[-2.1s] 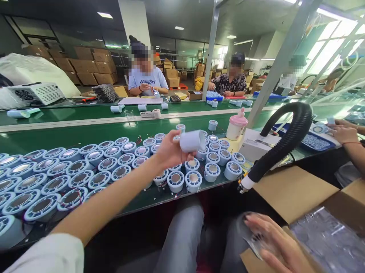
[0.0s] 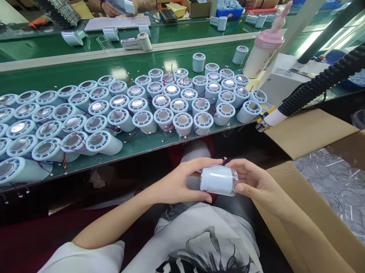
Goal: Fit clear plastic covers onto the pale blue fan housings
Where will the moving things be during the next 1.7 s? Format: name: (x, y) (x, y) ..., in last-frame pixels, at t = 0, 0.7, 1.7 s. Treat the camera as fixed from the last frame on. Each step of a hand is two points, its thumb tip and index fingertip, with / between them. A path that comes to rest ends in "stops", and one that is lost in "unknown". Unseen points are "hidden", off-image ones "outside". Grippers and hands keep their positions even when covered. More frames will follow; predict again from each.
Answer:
right hand: (233, 186)/(226, 170) (233, 165)/(226, 180) (228, 195)/(225, 167)

